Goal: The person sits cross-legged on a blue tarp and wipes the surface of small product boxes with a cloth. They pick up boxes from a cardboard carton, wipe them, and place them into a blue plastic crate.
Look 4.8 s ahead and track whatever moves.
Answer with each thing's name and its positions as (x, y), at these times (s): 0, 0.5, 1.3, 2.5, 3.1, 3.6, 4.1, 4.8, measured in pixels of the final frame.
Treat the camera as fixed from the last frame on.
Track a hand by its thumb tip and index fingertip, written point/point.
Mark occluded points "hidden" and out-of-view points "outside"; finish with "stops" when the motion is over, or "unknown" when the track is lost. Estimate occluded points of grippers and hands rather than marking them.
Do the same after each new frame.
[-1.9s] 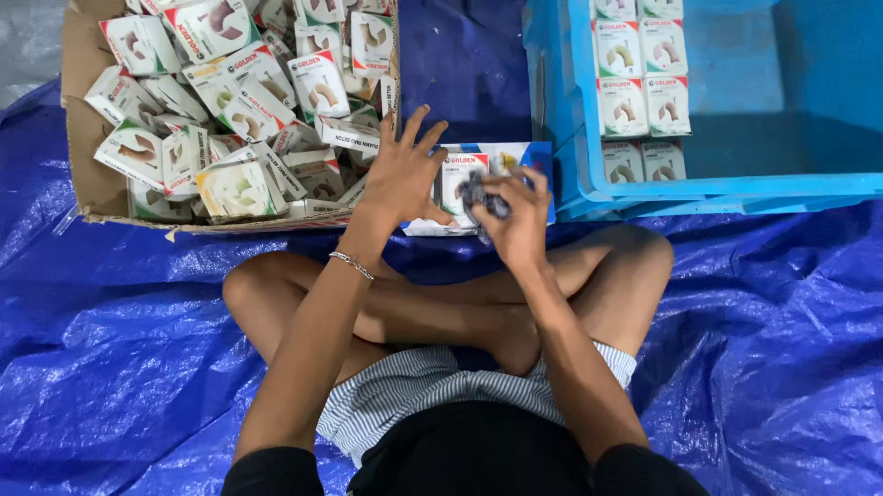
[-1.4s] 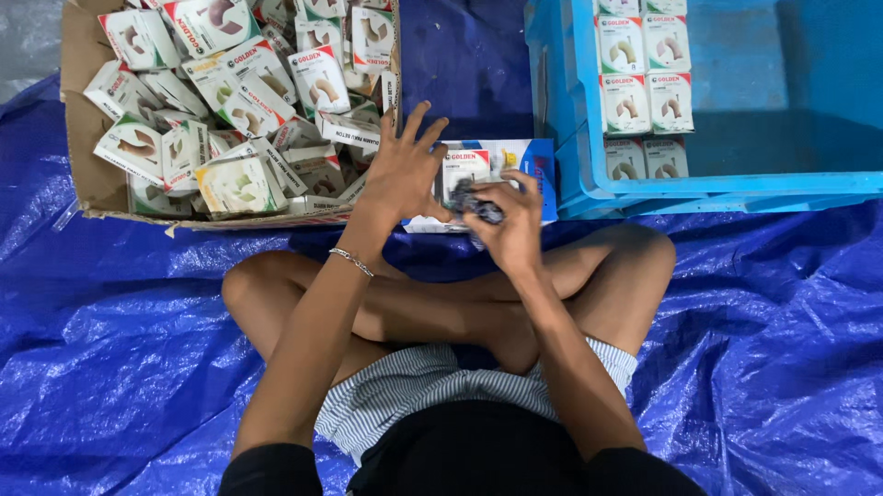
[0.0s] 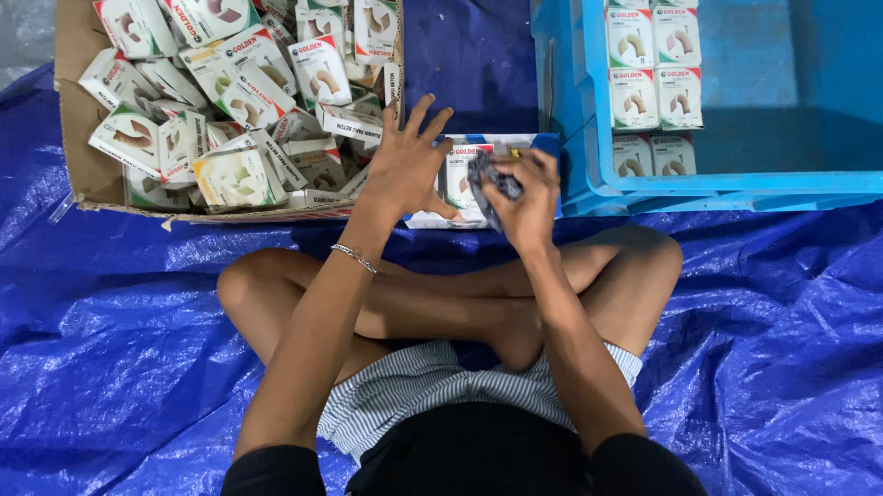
dark patterned cloth: (490, 182) (482, 202) (489, 171) (489, 173) (486, 169) (492, 180) (488, 200) (495, 175)
right hand: (486, 175)/(493, 167) (473, 203)/(480, 193) (482, 164)/(492, 158) (482, 165)/(490, 158) (480, 162)/(487, 155) (485, 175)/(492, 168) (477, 199)/(487, 189) (492, 166)/(501, 160)

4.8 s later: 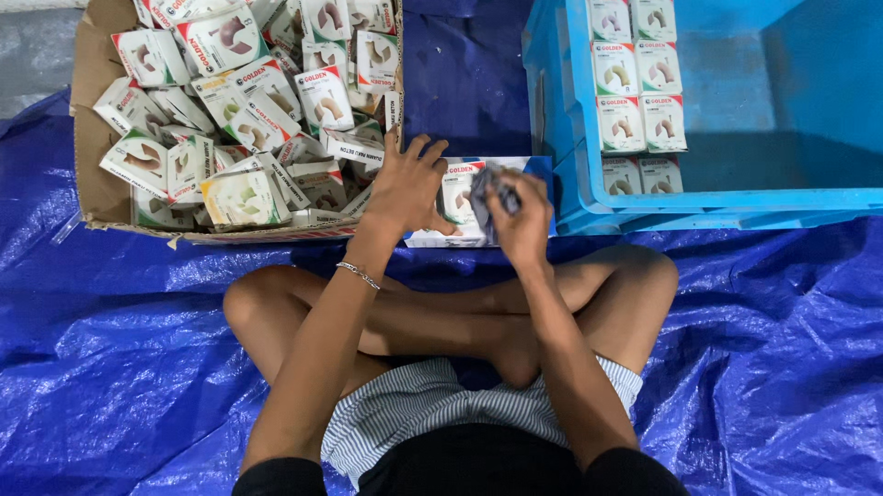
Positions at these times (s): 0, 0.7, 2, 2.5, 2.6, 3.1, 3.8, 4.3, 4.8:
dark patterned cloth: (491, 196) (499, 219) (516, 199) (512, 223) (510, 232) (508, 175) (520, 212) (506, 209) (492, 241)
left hand: (458, 230)/(442, 165) (460, 230)/(443, 167) (471, 225)/(449, 177) (457, 230)/(445, 187) (457, 227)/(444, 185) (450, 228)/(449, 186) (462, 198)/(455, 179) (476, 244)/(444, 181) (457, 238)/(449, 171)
right hand: (488, 187)/(497, 181) (502, 199)/(500, 194) (501, 175)/(518, 178) (502, 202)/(518, 207) (500, 210)/(516, 215) (488, 162)/(502, 164) (510, 192)/(523, 191) (505, 186)/(515, 184) (487, 224)/(498, 221)

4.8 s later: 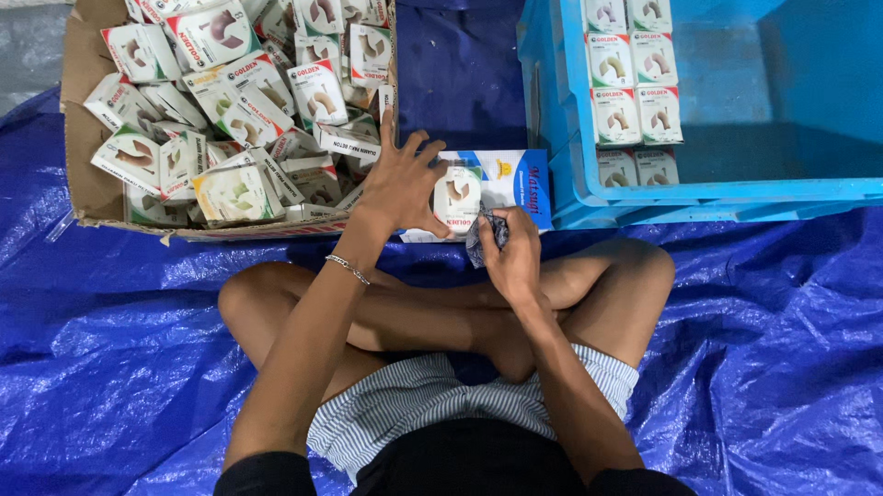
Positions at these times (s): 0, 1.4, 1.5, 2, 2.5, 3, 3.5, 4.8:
dark patterned cloth: (487, 236) (499, 163) (484, 177) (510, 201) (501, 216) (498, 184) (499, 218) (506, 220)
left hand: (452, 233)/(444, 166) (449, 237)/(449, 166) (450, 235)/(453, 167) (429, 181)/(441, 159) (450, 217)/(438, 173) (450, 222)/(444, 174) (452, 221)/(444, 173) (465, 205)/(449, 170)
right hand: (483, 218)/(493, 215) (491, 143)/(496, 140) (464, 159)/(475, 148) (500, 185)/(516, 178) (499, 195)/(505, 193) (499, 163)/(504, 161) (499, 203)/(505, 201) (495, 204)/(504, 198)

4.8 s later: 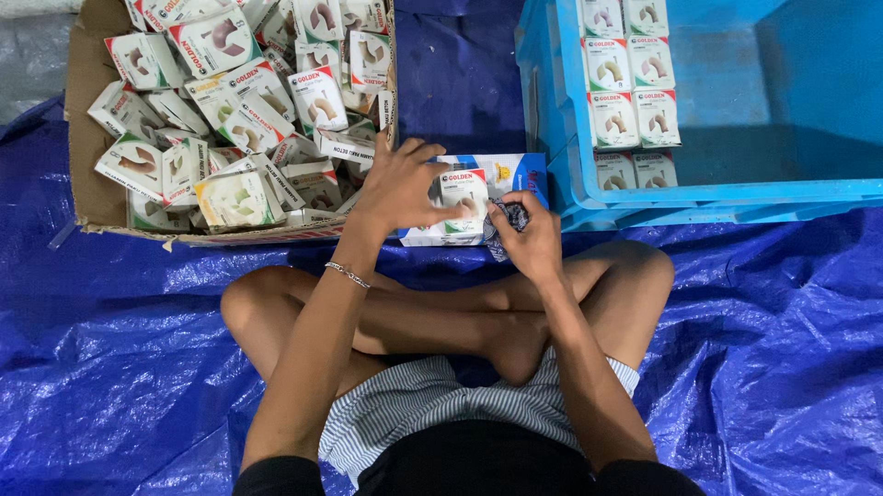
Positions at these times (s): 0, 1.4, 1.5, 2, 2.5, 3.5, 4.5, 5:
dark patterned cloth: (505, 223) (486, 188) (484, 179) (490, 225) (488, 173) (484, 187) (497, 221) (486, 192)
left hand: (464, 209)/(448, 174) (450, 232)/(442, 172) (450, 230)/(442, 171) (452, 232)/(443, 173) (442, 234)/(442, 171) (452, 227)/(437, 181) (453, 232)/(442, 184) (465, 227)/(424, 218)
right hand: (494, 207)/(503, 201) (474, 168)/(485, 168) (473, 157)/(482, 157) (476, 207)/(490, 206) (462, 170)/(473, 157) (470, 168)/(479, 172) (480, 204)/(492, 206) (471, 171)/(480, 170)

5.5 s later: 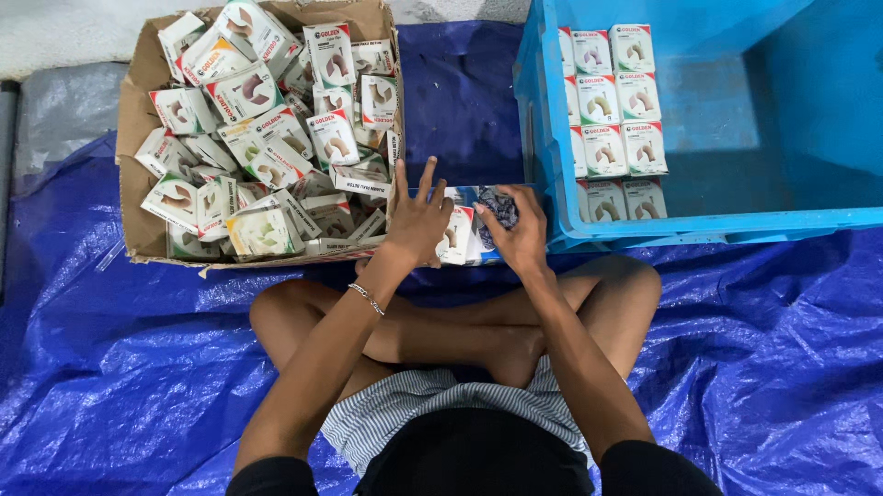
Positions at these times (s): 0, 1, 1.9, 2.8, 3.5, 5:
dark patterned cloth: (495, 212) (464, 231) stops
small white Golden box with brown picture: (454, 234) (530, 174) (623, 198) (617, 197) (610, 201) (606, 204)
left hand: (440, 263)/(445, 201) (516, 225)/(503, 133) (605, 224)/(584, 212) (598, 200)/(588, 201) (603, 209)/(588, 211) (337, 196)/(334, 196)
right hand: (479, 206)/(496, 187) (545, 224)/(543, 129) (629, 220)/(620, 189) (623, 222)/(617, 192) (622, 208)/(632, 205) (348, 190)/(350, 188)

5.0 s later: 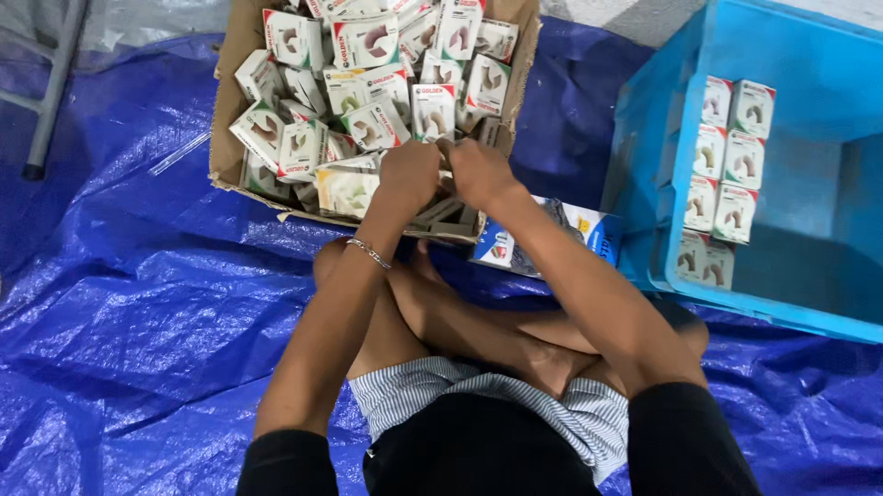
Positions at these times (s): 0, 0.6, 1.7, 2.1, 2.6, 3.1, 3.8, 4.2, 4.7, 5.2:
dark patterned cloth: (542, 231) (542, 231) (590, 225) (549, 219) (555, 218) (561, 236) (556, 223) (558, 250) (550, 259) (542, 254)
small white Golden box with pink picture: (444, 160) (459, 161) (552, 246) (535, 246) (537, 244) (538, 240) stops
left hand: (429, 172)/(425, 171) (450, 199)/(444, 122) (535, 277)/(550, 212) (525, 267)/(529, 206) (524, 270)/(532, 208) (525, 275)/(530, 212) stops
right hand: (454, 175)/(456, 173) (455, 153)/(448, 126) (599, 242)/(587, 222) (545, 229)/(556, 202) (552, 227)/(555, 210) (559, 243)/(565, 232) (547, 228)/(558, 217) (548, 258)/(559, 250) (541, 268)/(553, 262) (535, 257)/(542, 260)

